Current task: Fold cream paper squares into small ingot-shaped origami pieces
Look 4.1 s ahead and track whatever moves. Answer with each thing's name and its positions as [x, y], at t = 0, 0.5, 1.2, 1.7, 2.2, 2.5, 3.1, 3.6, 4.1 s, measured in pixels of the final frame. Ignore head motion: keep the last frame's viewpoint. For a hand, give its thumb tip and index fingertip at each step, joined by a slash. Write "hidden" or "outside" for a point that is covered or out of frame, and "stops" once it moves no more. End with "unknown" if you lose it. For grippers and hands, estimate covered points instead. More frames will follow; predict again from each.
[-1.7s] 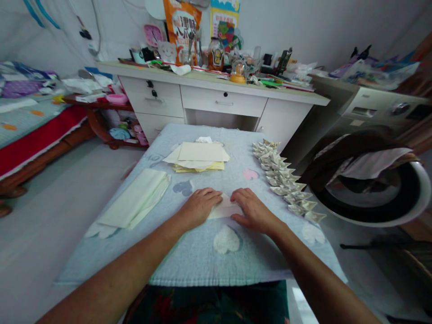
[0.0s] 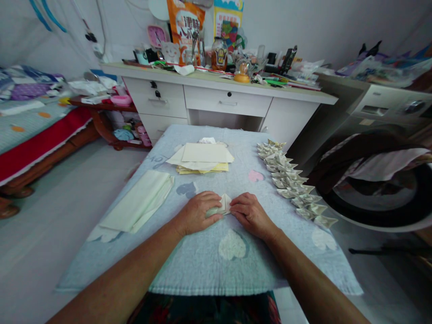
left hand: [222, 216]/[223, 208] [220, 214]/[223, 210] [220, 213]/[223, 215] [219, 209]/[216, 212] [221, 215]/[225, 215] [222, 213]/[223, 214] [217, 209]/[212, 210] [215, 207]/[212, 205] [219, 215]/[224, 215]
right hand: [232, 212]/[229, 214] [230, 215]/[228, 215] [232, 214]/[230, 216] [231, 210]/[233, 212] [230, 216]/[225, 214] [231, 212]/[231, 214] [236, 207]/[239, 210] [238, 208]/[241, 209] [241, 211]/[230, 210]

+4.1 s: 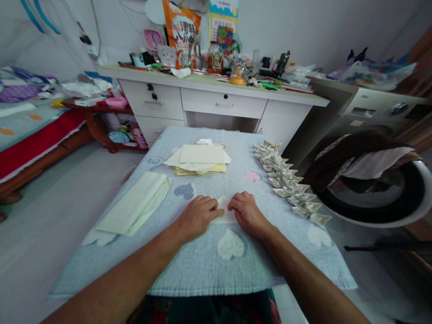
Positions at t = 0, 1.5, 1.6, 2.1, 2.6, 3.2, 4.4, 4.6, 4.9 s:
cream paper sheet: [224, 210] [225, 211] [224, 210] [220, 209] [220, 188] [239, 181] [216, 202] stops
left hand: [218, 216]/[222, 215] [199, 221]/[204, 222] [204, 218]/[203, 222] [215, 207]/[218, 192] [219, 193]/[219, 185] [221, 202]/[218, 201] [204, 209]/[212, 206] [202, 211]/[211, 207] [208, 209]/[207, 213]
right hand: [238, 211]/[228, 210] [243, 210]/[246, 213] [235, 205]/[238, 201] [228, 205]/[230, 203] [225, 199]/[227, 186] [238, 189]/[235, 183] [232, 211]/[225, 207] [232, 212]/[227, 209] [231, 208]/[227, 209]

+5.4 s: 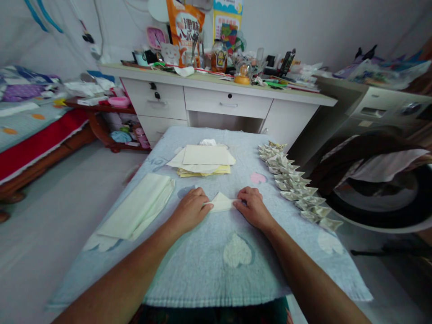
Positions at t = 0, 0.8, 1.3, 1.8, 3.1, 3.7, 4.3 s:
left hand: [212, 205]/[208, 210] [210, 206]/[205, 209] [213, 209]/[222, 211] [220, 214]/[227, 212] [214, 207]/[215, 205] [202, 207]/[207, 203] [203, 210]/[206, 204]
right hand: [234, 202]/[236, 205] [236, 202]/[240, 207] [237, 202]/[240, 206] [241, 203]/[242, 202] [219, 230]/[217, 211] [216, 235]/[214, 212] [216, 239]/[213, 213]

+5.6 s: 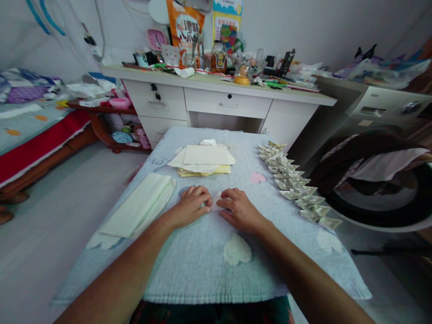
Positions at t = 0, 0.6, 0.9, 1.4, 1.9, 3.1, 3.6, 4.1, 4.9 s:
cream paper sheet: [215, 202] [212, 204] [212, 201] [225, 196] [223, 198] [220, 206] stops
left hand: [209, 209]/[209, 208] [200, 205]/[201, 207] [196, 197]/[203, 195] [221, 209]/[226, 199] [227, 213]/[222, 202] [218, 215]/[215, 213] [216, 210]/[215, 213] [214, 211]/[225, 204] [216, 210]/[225, 205]
right hand: [219, 214]/[216, 207] [222, 210]/[217, 205] [223, 207]/[220, 207] [230, 196]/[230, 199] [224, 203]/[228, 200] [229, 206]/[227, 204] [227, 200]/[227, 202] [226, 200]/[229, 201] [221, 208]/[229, 196]

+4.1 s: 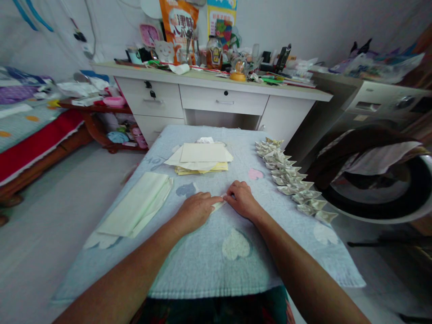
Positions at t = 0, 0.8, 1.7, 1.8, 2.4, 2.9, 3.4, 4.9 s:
cream paper sheet: [219, 203] [220, 203] [221, 201] [220, 202] [216, 204] [215, 190] [222, 191] [221, 200]
left hand: [212, 208]/[223, 201] [215, 207]/[223, 202] [211, 207]/[217, 208] [211, 208]/[214, 210] [211, 212]/[213, 205] [214, 199]/[213, 187] [221, 202]/[216, 197] [216, 205]/[222, 185]
right hand: [224, 196]/[227, 198] [219, 205]/[227, 193] [231, 194]/[231, 190] [228, 200]/[226, 193] [228, 200]/[224, 193] [223, 198]/[229, 196] [223, 195]/[223, 193] [223, 203]/[225, 195]

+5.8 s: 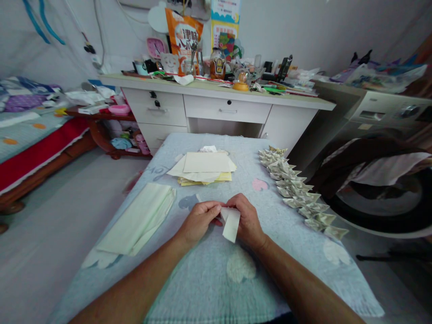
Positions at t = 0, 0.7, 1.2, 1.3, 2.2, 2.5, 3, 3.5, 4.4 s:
cream paper sheet: [229, 221] [225, 217] [224, 219] [223, 219] [225, 211] [224, 212] [225, 210] stops
left hand: [223, 207]/[228, 209] [219, 203]/[220, 208] [220, 207]/[218, 210] [219, 206]/[218, 209] [224, 210]/[221, 210] [220, 209]/[222, 202] [222, 217]/[221, 210] [219, 221]/[220, 219] [219, 220]/[220, 219]
right hand: [223, 217]/[226, 211] [234, 211]/[227, 212] [233, 213]/[229, 214] [235, 213]/[229, 214] [231, 204]/[233, 207] [228, 211]/[228, 202] [226, 215]/[226, 199] [224, 215]/[226, 197] [223, 218]/[226, 197]

